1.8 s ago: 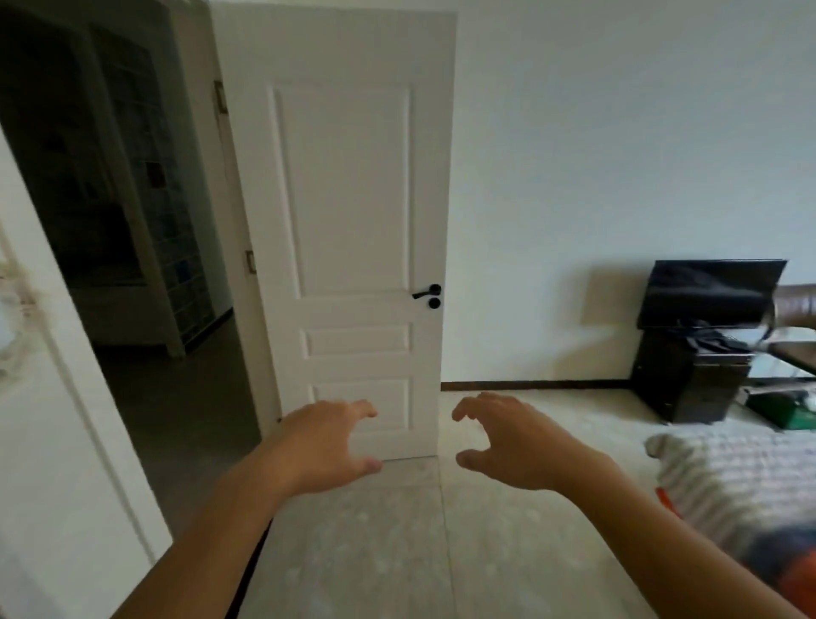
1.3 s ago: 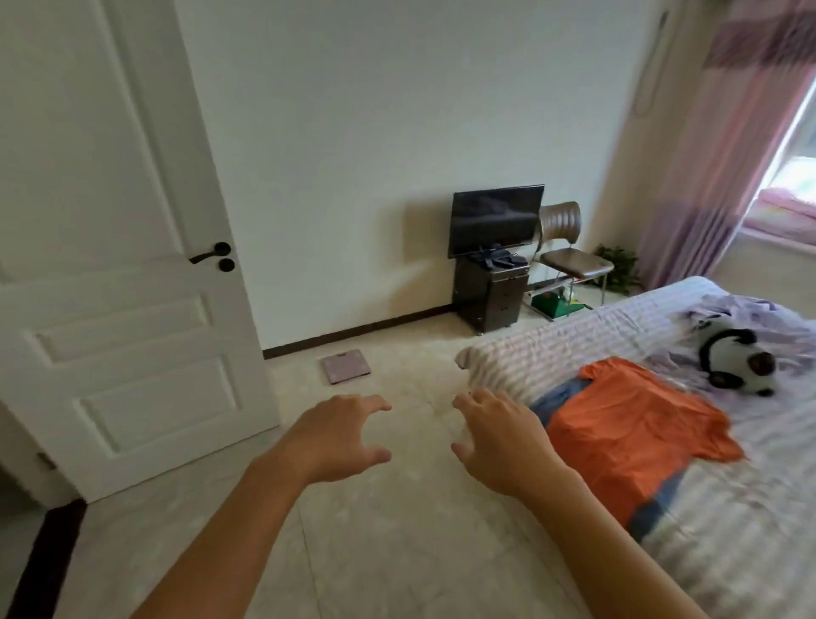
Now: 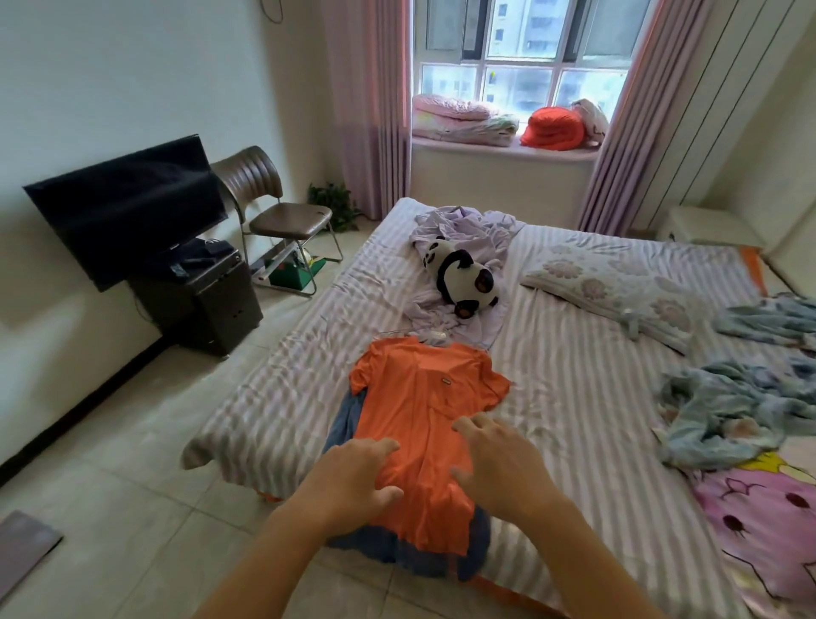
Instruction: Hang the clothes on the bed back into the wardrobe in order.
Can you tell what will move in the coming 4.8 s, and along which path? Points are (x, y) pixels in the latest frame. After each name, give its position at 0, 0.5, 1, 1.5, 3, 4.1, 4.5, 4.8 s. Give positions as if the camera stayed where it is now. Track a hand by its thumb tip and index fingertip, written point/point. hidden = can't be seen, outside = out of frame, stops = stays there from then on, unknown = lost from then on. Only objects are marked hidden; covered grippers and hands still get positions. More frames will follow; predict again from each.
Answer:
orange T-shirt on a white hanger: (418, 434) (418, 434) (418, 434) (423, 403) (419, 392) (383, 350) (331, 367) (262, 415)
left hand: (409, 484)/(402, 428) (405, 352)/(402, 328) (398, 295)/(400, 286) (403, 308)/(402, 304) (380, 299)/(391, 296) (313, 254)/(317, 251) (231, 263)/(239, 257) (78, 329)/(88, 321)
right hand: (447, 459)/(449, 421) (448, 351)/(448, 329) (439, 301)/(442, 289) (461, 317)/(459, 309) (457, 303)/(454, 301) (423, 237)/(434, 234) (375, 228)/(385, 225) (295, 246)/(303, 241)

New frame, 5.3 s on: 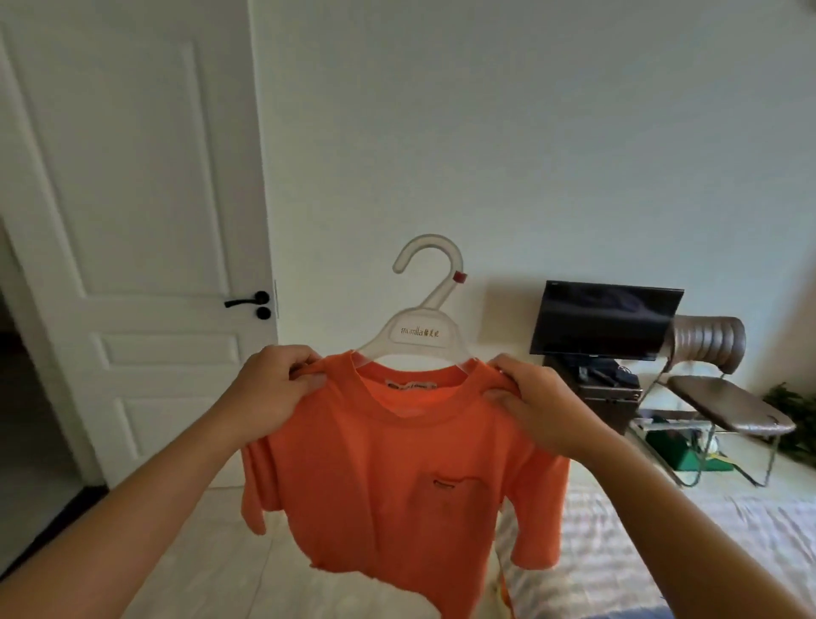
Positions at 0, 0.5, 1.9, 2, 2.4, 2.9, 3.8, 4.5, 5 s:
orange T-shirt on a white hanger: (395, 485) (9, 595) hidden hidden hidden hidden hidden hidden hidden
left hand: (325, 377)/(334, 376) outside unknown
right hand: (487, 388)/(478, 381) (155, 394)/(151, 395) unknown

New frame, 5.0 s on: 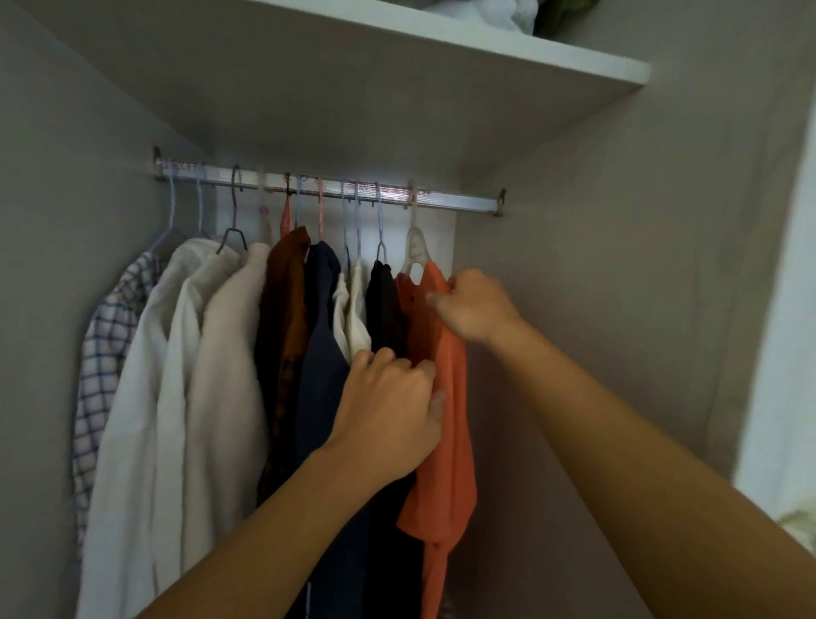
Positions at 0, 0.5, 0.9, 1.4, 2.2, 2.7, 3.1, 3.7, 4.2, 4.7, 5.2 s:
left hand: (445, 382)/(434, 380) (506, 544)/(491, 515) outside unknown
right hand: (429, 294)/(442, 311) (533, 533)/(534, 517) outside unknown

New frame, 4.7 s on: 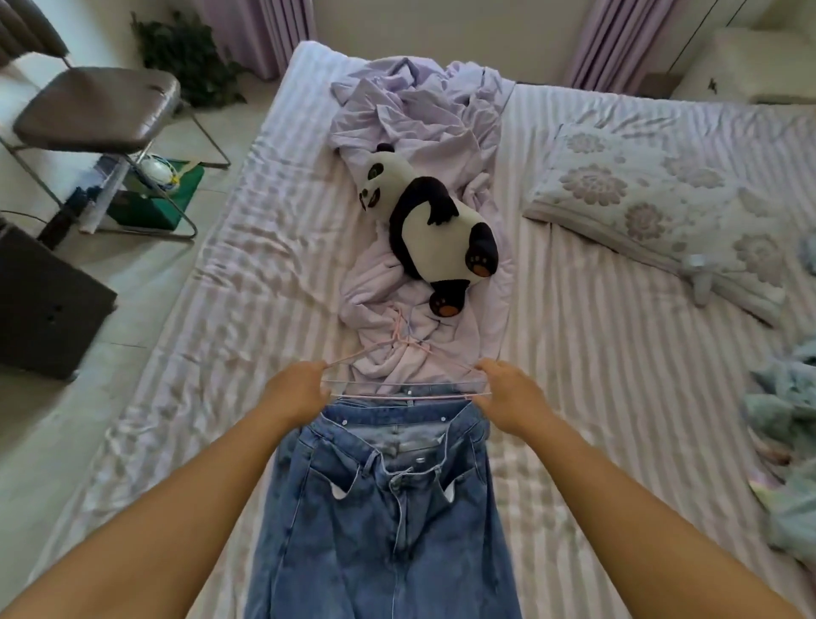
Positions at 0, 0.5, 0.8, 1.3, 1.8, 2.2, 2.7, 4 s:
dark blue jeans on a pink hanger: (385, 536) (384, 534) (384, 532) (385, 527) (386, 596) outside outside hidden
left hand: (329, 384)/(324, 365) (318, 375)/(319, 370) (307, 361)/(314, 366) (274, 363)/(287, 368) (201, 463)/(210, 477) outside unknown
right hand: (472, 395)/(472, 364) (472, 382)/(471, 370) (483, 366)/(480, 369) (491, 364)/(491, 374) (510, 433)/(515, 453) outside unknown

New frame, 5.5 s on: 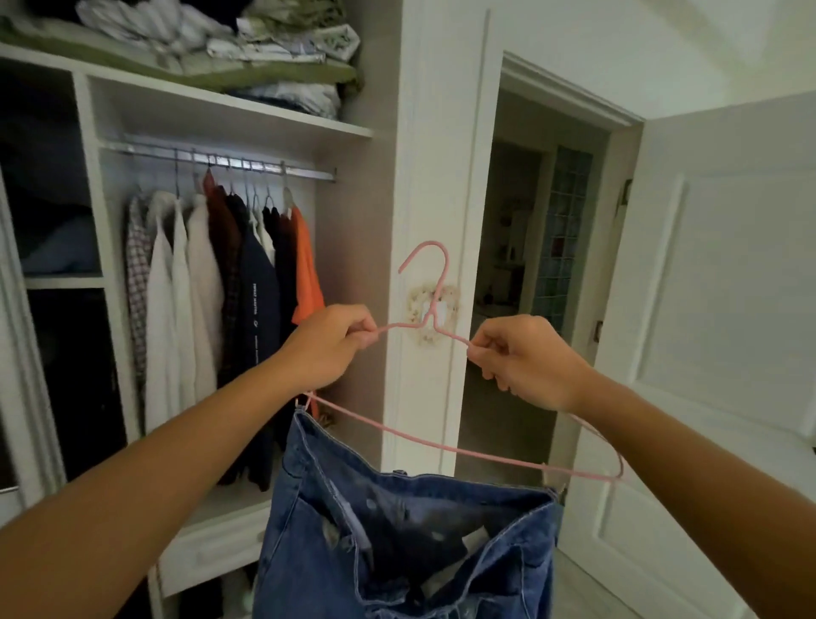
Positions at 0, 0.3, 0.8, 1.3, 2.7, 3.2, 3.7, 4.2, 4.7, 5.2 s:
dark blue jeans on a pink hanger: (408, 574) (389, 519) (397, 454) (388, 386) (331, 308) (319, 322) (311, 394) (311, 394) hidden hidden
left hand: (372, 334)/(376, 344) (343, 301)/(346, 309) (325, 264)/(335, 260) (306, 254)/(323, 248) (295, 226)/(293, 233) (294, 230)/(291, 234) (297, 249)/(302, 247) (376, 345)/(384, 333) (593, 600)/(651, 544) unknown
right hand: (468, 347)/(470, 362) (413, 307)/(414, 320) (377, 250)/(379, 261) (356, 223)/(357, 232) (305, 187)/(304, 191) (299, 200)/(303, 209) (315, 240)/(324, 257) (376, 347)/(389, 348) outside/(757, 609) unknown

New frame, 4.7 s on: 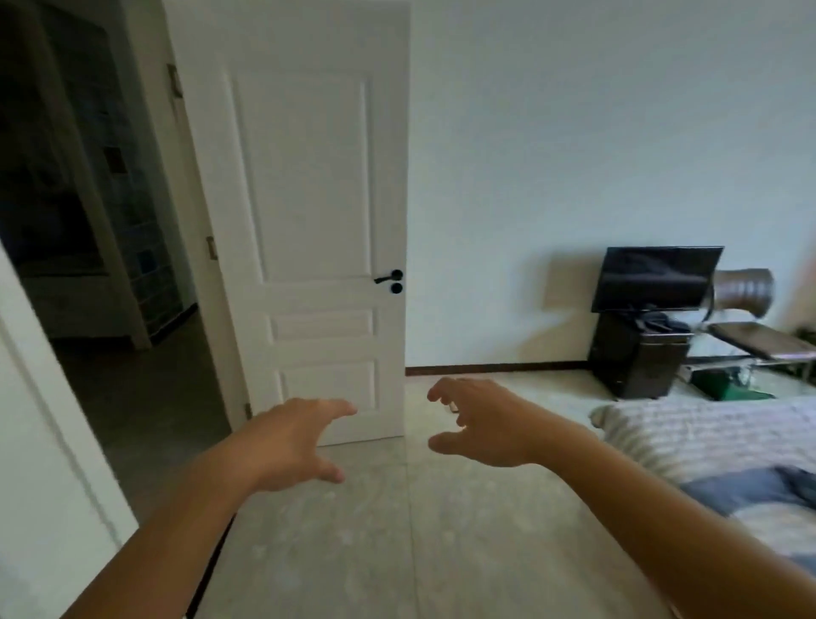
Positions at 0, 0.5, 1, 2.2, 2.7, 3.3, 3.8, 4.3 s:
light blue jeans on a pale blue hanger: (759, 489) (759, 489) (759, 489) (759, 489) (759, 489) outside outside outside
left hand: (349, 475)/(362, 400) (643, 499)/(645, 439) (735, 434)/(752, 408) outside outside outside outside outside
right hand: (422, 438)/(425, 390) (705, 494)/(704, 460) (802, 456)/outside outside outside outside outside outside

